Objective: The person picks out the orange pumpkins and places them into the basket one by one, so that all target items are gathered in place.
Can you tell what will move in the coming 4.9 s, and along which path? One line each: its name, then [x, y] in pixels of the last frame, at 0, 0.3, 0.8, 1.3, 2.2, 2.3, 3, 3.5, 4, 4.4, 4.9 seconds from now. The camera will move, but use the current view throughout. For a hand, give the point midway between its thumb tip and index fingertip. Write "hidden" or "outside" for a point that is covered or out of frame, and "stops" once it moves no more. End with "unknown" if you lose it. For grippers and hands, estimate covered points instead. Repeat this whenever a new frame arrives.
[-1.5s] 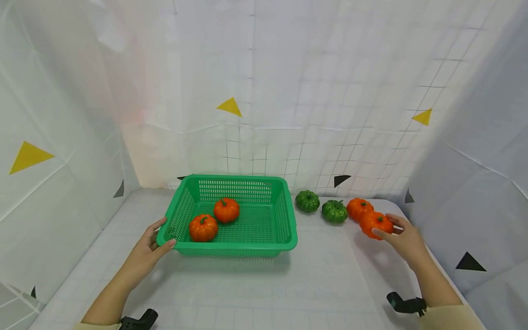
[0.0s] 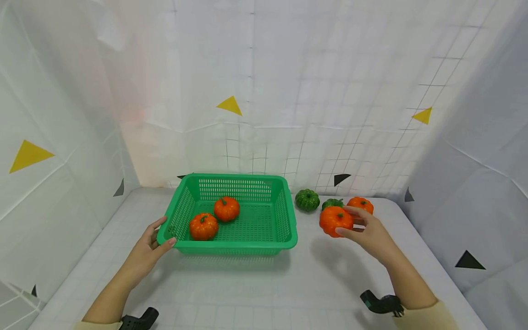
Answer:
orange pumpkin: [336, 222] [327, 219] [311, 215] [296, 215] [268, 216] [265, 216] [250, 219] [247, 226] stops
right hand: [345, 217] [336, 215] [319, 212] [304, 212] [274, 212] [271, 212] [254, 215] [250, 221] [251, 225] stops

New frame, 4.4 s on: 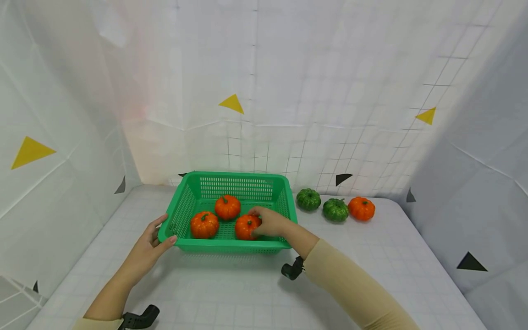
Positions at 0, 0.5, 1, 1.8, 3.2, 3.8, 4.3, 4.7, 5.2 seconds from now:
right hand: [254, 224] [253, 223] [254, 222] [274, 218] [331, 218] [352, 218] [370, 217] [375, 213] [377, 208]

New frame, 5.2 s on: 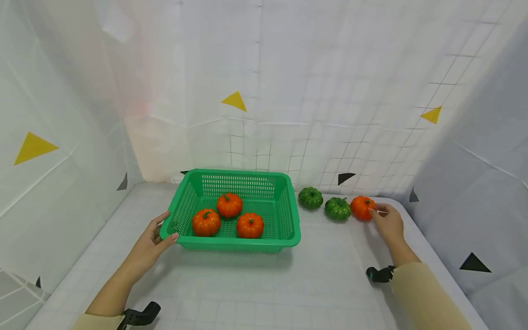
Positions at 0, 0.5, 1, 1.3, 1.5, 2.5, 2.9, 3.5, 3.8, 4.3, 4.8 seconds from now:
orange pumpkin: [364, 208] [364, 209] [364, 209] [363, 210] [364, 211] [367, 212] [363, 212] [357, 210] [352, 208] [339, 206] [322, 201]
right hand: [380, 208] [379, 206] [374, 203] [373, 204] [373, 204] [376, 205] [372, 204] [365, 203] [360, 202] [348, 199] [330, 195]

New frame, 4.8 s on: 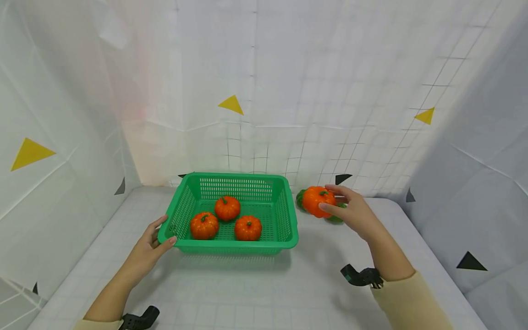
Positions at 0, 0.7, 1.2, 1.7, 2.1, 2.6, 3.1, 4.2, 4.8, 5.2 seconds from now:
orange pumpkin: [319, 202] [285, 196] [273, 196] [267, 195] [264, 195] [258, 198] [256, 204] [252, 207] stops
right hand: [327, 196] [292, 190] [278, 189] [272, 188] [269, 189] [262, 192] [260, 197] stops

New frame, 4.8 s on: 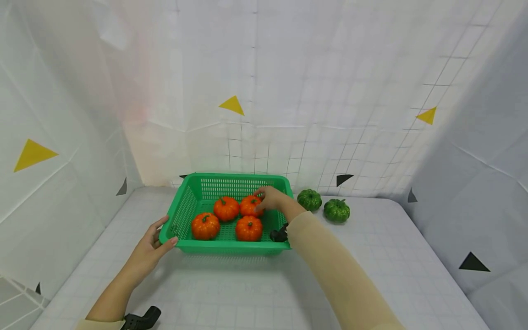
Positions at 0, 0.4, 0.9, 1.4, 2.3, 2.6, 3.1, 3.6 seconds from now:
right hand: [258, 203] [258, 200] [261, 195] [262, 198] [273, 209] [277, 212] [288, 212] [303, 216]

